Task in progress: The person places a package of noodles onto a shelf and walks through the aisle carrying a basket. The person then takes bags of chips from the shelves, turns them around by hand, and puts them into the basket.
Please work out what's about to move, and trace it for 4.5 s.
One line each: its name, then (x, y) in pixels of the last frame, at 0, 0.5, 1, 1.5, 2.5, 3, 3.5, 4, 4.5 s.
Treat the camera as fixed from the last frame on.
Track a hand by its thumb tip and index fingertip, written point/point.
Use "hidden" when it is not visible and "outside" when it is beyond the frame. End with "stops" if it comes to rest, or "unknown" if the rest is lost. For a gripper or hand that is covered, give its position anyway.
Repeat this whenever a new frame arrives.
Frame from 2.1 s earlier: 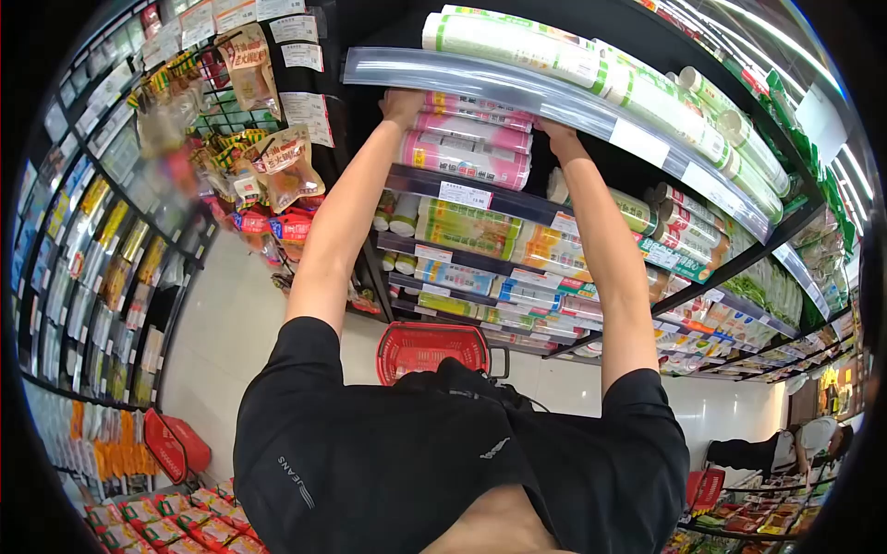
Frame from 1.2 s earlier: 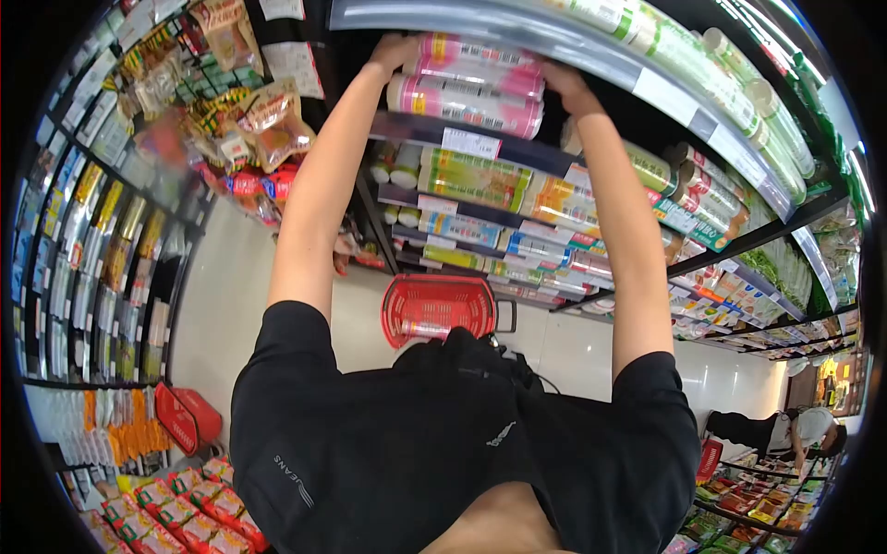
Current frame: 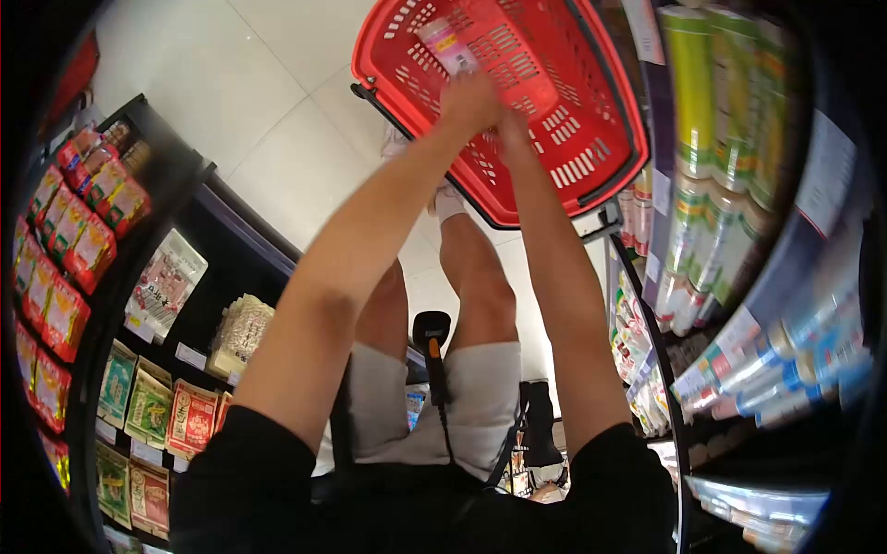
pink and white noodle package: (455, 57) (463, 73) (535, 156) hidden hidden hidden hidden hidden hidden
left hand: (495, 98)/(474, 80) (463, 39)/(435, 18) (489, 103)/(439, 63) unknown
right hand: (492, 104)/(486, 109) (487, 93)/(484, 95) (605, 219)/(589, 227) outside unknown

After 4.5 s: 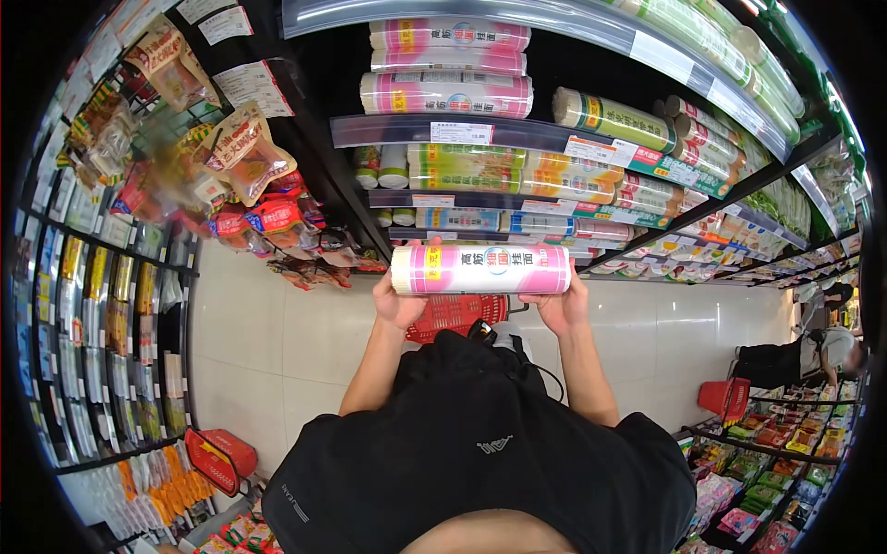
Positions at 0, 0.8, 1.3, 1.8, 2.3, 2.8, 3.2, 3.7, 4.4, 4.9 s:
pink and white noodle package: (481, 269) (489, 266) (492, 269) (497, 271) (504, 269) (506, 262) (501, 259) (496, 257) (495, 231) (463, 237)
left hand: (392, 267)/(417, 239) (403, 260)/(423, 234) (399, 261)/(424, 234) (407, 263)/(433, 235) (413, 261)/(437, 233) (410, 244)/(447, 227) (415, 252)/(443, 225) (408, 247)/(436, 225) (396, 221)/(429, 202) (402, 200)/(449, 174)
right hand: (575, 258)/(539, 244) (578, 260)/(546, 246) (581, 261)/(551, 246) (586, 265)/(556, 248) (591, 266)/(563, 247) (585, 264)/(561, 251) (580, 261)/(558, 247) (577, 256)/(555, 243) (572, 247)/(541, 242) (553, 294)/(499, 272)

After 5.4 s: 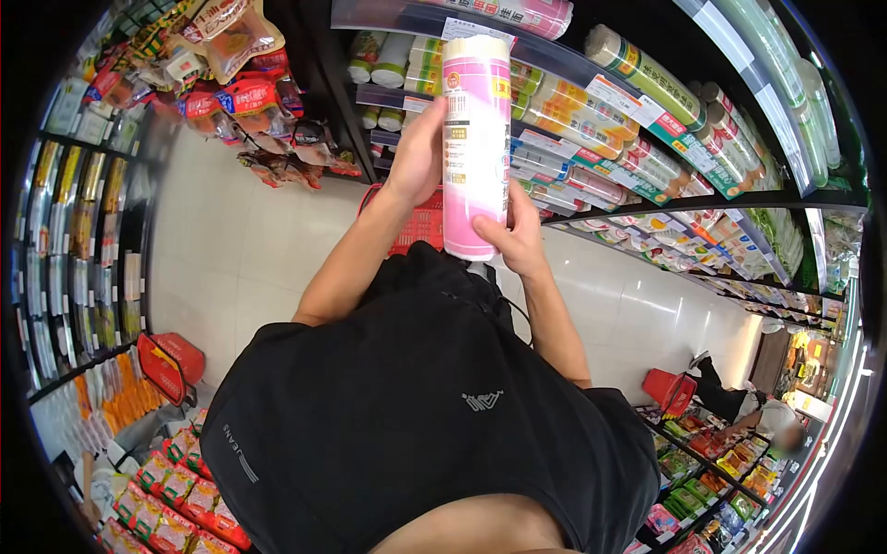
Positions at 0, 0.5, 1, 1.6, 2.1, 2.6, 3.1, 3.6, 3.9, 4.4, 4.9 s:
pink and white noodle package: (475, 147) (470, 153) (453, 145) (449, 156) (450, 157) (450, 159) (442, 151) (467, 98) (512, 1) outside outside
left hand: (444, 102)/(477, 100) (466, 136)/(494, 115) (465, 123)/(473, 110) (446, 131)/(477, 109) (456, 139)/(474, 115) (457, 154)/(478, 116) (445, 152)/(468, 112) (403, 79)/(369, 22) outside outside outside
right hand: (478, 221)/(478, 177) (468, 228)/(467, 199) (440, 219)/(476, 193) (444, 247)/(440, 208) (445, 250)/(447, 209) (440, 254)/(443, 206) (436, 249)/(441, 202) (508, 186)/(549, 128) (592, 45)/(623, 35) outside outside

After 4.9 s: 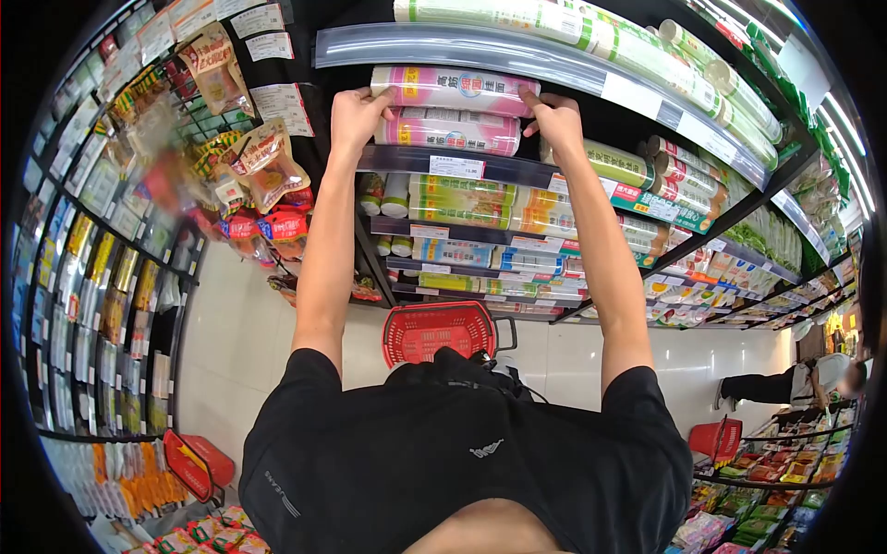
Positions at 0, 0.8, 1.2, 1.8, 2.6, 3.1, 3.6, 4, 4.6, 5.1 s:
red shopping basket: (439, 337) (439, 337) (439, 337) (439, 337) (469, 346) (549, 384) (600, 408) (592, 390) (612, 377) (630, 367)
left hand: (393, 93)/(390, 101) (390, 93)/(381, 95) (417, 271)/(408, 284) (494, 357)/(489, 359) (533, 360)/(523, 366) (560, 429)/(551, 422) (610, 382)/(609, 381) (605, 366)/(605, 367) (620, 348)/(629, 344) (668, 355)/(665, 358)
right hand: (524, 91)/(529, 106) (521, 114)/(526, 105) (538, 313)/(541, 313) (497, 472)/(492, 474) (475, 503)/(469, 503) (506, 524)/(501, 524) (510, 530)/(505, 529) (510, 536)/(505, 536) (611, 513)/(605, 515) (675, 485)/(668, 488)

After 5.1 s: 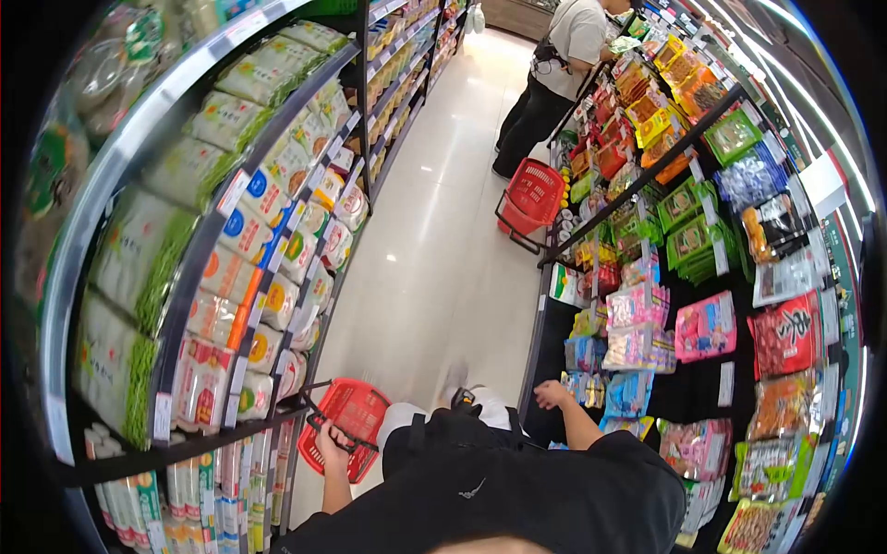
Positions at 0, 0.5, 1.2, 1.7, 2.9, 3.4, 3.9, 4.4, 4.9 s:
red shopping basket: (344, 429) (352, 352) (355, 253) (388, 141) hidden (474, 37) (484, 18) (475, 31) (472, 43)
left hand: (329, 421)/(331, 425) (361, 301)/(363, 305) (381, 234)/(387, 239) (391, 125)/(393, 130) (441, 26)/(439, 30) (475, 36)/(473, 39) (481, 15)/(481, 17) (470, 40)/(470, 41) (465, 56)/(465, 59)
right hand: (534, 390)/(535, 392) (543, 255)/(543, 260) (473, 125)/(473, 131) (480, 90)/(481, 95) (512, 44)/(512, 48) (526, 30)/(525, 33) (516, 19)/(516, 22) (505, 24)/(505, 26) (510, 33)/(510, 34)

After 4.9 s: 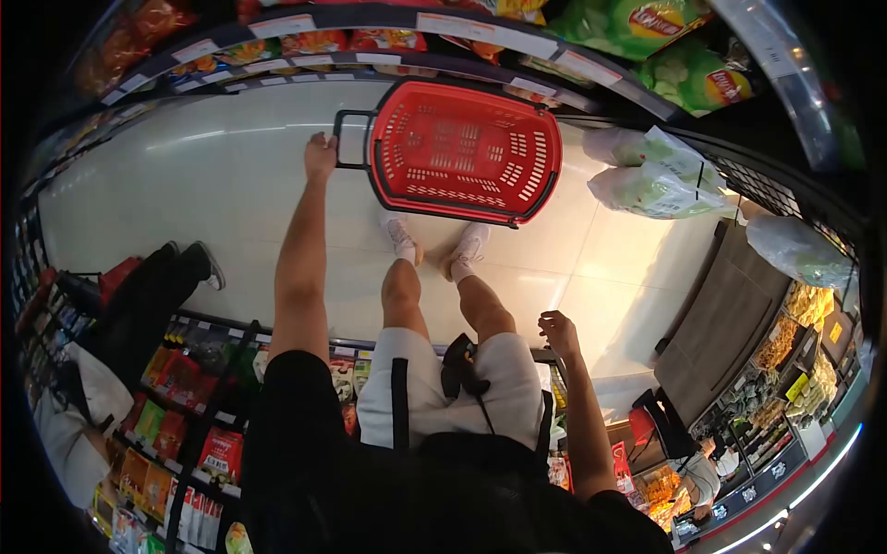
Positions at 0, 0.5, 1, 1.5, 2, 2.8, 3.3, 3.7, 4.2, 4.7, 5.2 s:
left hand: (336, 139)/(331, 142) (347, 273)/(346, 273) (342, 168)/(340, 143) (413, 180)/(405, 130) (345, 116)/(361, 82) (356, 100)/(367, 75) (349, 110)/(364, 75) (344, 126)/(358, 90) (368, 158)/(379, 119) (354, 181)/(364, 135) (373, 193)/(380, 150)
right hand: (541, 320)/(542, 317) (580, 325)/(587, 308) unknown

